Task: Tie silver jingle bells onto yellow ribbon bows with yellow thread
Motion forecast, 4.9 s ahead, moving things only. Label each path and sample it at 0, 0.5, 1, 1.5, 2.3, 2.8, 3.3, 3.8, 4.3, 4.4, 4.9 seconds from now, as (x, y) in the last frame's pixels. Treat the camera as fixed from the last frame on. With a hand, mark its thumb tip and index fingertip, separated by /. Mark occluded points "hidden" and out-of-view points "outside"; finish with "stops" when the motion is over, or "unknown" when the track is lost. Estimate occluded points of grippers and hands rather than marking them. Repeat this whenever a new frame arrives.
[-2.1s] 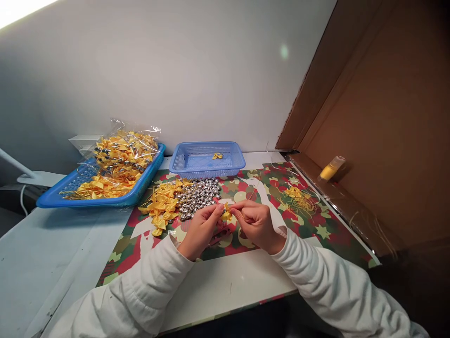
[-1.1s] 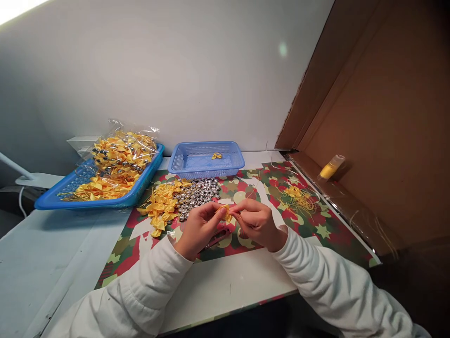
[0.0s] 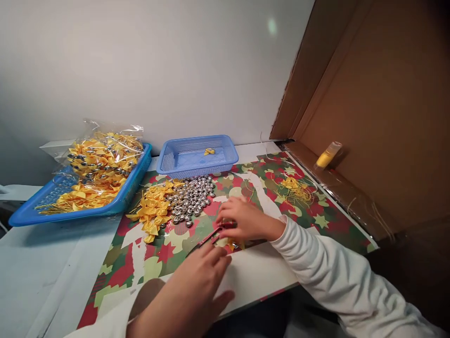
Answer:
yellow ribbon bow with silver bell: (236, 244) (236, 244) (228, 231) (217, 224) (212, 221) (216, 220) (213, 225) (216, 224) (219, 222) stops
pink thread snips: (207, 239) (223, 203) stops
left hand: (232, 292)/(238, 269) (230, 271)/(240, 246) (231, 236)/(229, 234) (222, 224)/(220, 240) (219, 224)/(217, 237) (221, 226)/(222, 218) (216, 224)/(211, 226) (218, 222)/(215, 234) (220, 227)/(220, 234) (220, 225)/(218, 236) (221, 231)/(223, 235)
right hand: (220, 234)/(219, 225) (230, 211)/(230, 203) (234, 235)/(232, 235) (220, 223)/(223, 221) (220, 224)/(227, 219) (217, 232)/(225, 219) (219, 231)/(220, 242) (225, 233)/(238, 238) (222, 234)/(240, 241) (222, 235)/(241, 241) (224, 234)/(241, 245)

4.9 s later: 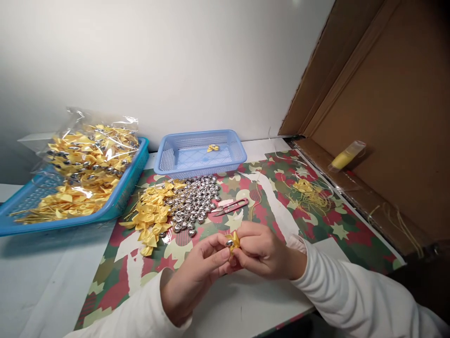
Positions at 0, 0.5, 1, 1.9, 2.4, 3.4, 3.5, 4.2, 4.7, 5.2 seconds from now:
yellow ribbon bow with silver bell: (233, 242) (228, 246) (228, 252) (226, 255) (223, 239) (225, 241) (226, 241) (225, 239) (224, 238) (231, 258)
left hand: (233, 249)/(234, 250) (231, 253)/(231, 241) (232, 257)/(234, 243) (225, 251)/(233, 255) (225, 234)/(225, 234) (230, 248)/(226, 230) (227, 242)/(227, 234) (230, 240)/(226, 235) (228, 239)/(225, 239) (232, 248)/(227, 248)
right hand: (236, 252)/(256, 265) (237, 246)/(239, 261) (234, 254)/(243, 273) (234, 250)/(239, 271) (236, 234)/(241, 223) (231, 238)/(236, 245) (231, 238)/(235, 245) (231, 246)/(232, 239) (233, 244)/(228, 236) (232, 239)/(247, 251)

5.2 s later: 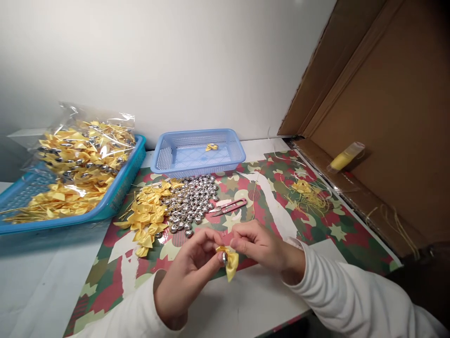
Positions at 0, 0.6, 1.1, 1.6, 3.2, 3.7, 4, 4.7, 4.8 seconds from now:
yellow ribbon bow with silver bell: (229, 260) (185, 246) (209, 263) (224, 273) (223, 270) (214, 263) (222, 249) (224, 249) (225, 254)
yellow thread strand: (254, 205) (259, 214) (263, 220) (269, 193) (283, 172) (267, 187) (253, 218) (254, 207) (254, 207)
left hand: (229, 250)/(224, 250) (181, 244)/(184, 244) unknown
right hand: (229, 240)/(245, 253) (248, 205)/(242, 224) (286, 138)/(294, 133) unknown

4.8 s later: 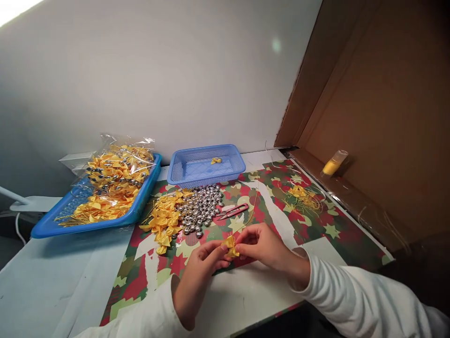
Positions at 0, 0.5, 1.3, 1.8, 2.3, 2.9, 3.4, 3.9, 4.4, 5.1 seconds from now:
yellow ribbon bow with silver bell: (231, 248) (234, 248) (233, 244) (231, 240) stops
yellow thread strand: (253, 208) (253, 208) (253, 208) (212, 234) (214, 219) (210, 213) (223, 220) (228, 223) (227, 218) (229, 224)
left hand: (232, 245)/(233, 248) (239, 245)/(231, 254) (234, 239)/(231, 244) (203, 218)/(199, 214) (189, 202)/(188, 206) (212, 216)/(212, 222) (226, 224)/(223, 235) (226, 231)/(225, 228) (217, 222)/(216, 236) (229, 229)/(234, 225)
right hand: (231, 250)/(235, 247) (228, 239)/(231, 243) (234, 233)/(233, 240) (234, 230)/(235, 238) (238, 223)/(237, 229) (223, 216)/(213, 220) (232, 219)/(229, 221) (234, 219)/(233, 224) (237, 216)/(234, 221) (230, 222)/(239, 224)

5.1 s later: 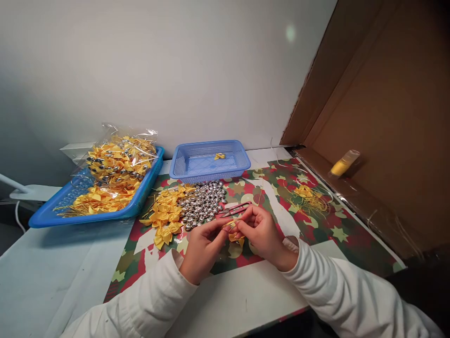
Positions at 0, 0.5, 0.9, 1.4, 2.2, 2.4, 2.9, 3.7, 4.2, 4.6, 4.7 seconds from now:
yellow thread strand: (233, 223) (235, 223) (235, 230) (236, 234) (235, 239) (236, 239) (236, 237) (239, 236) (242, 234) (238, 233) (238, 234)
left hand: (232, 227)/(237, 224) (235, 227)/(236, 225) (229, 228)/(230, 225) (228, 228)/(229, 223) (231, 231)/(232, 225) (230, 231)/(230, 234) (226, 230)/(227, 237) (230, 234)/(232, 233) (234, 239)/(231, 239) (228, 236)/(220, 245) (231, 242)/(221, 251)
right hand: (234, 220)/(243, 222) (240, 218)/(245, 220) (235, 222)/(241, 225) (238, 224)/(241, 237) (235, 227)/(237, 238) (234, 228)/(239, 238) (237, 226)/(240, 237) (238, 228)/(241, 239) (248, 233)/(250, 240) (244, 231)/(247, 239) (244, 231)/(247, 239)

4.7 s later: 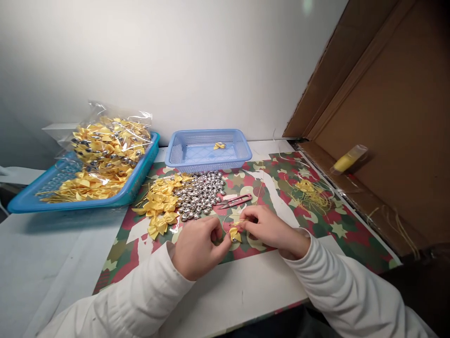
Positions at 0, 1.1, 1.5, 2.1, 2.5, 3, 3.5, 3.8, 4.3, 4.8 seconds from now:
yellow ribbon bow with silver bell: (236, 235) (229, 219) (231, 226) (230, 223) (228, 222) (228, 222) (235, 225) (234, 222) (234, 223) (231, 226)
yellow thread strand: (236, 226) (240, 218) (241, 220) (243, 223) (240, 230) (242, 222) stops
left hand: (228, 235)/(218, 244) (229, 219)/(224, 232) (231, 225)/(226, 237) (232, 222)/(224, 228) (234, 224)/(228, 225) (230, 225)/(229, 216) (232, 229)/(233, 226) (231, 227)/(232, 227) (230, 228)/(232, 226) (233, 230)/(232, 229)
right hand: (241, 224)/(245, 232) (238, 209)/(238, 219) (233, 217)/(239, 225) (234, 221)/(237, 229) (235, 221)/(232, 230) (234, 222)/(235, 230) stops

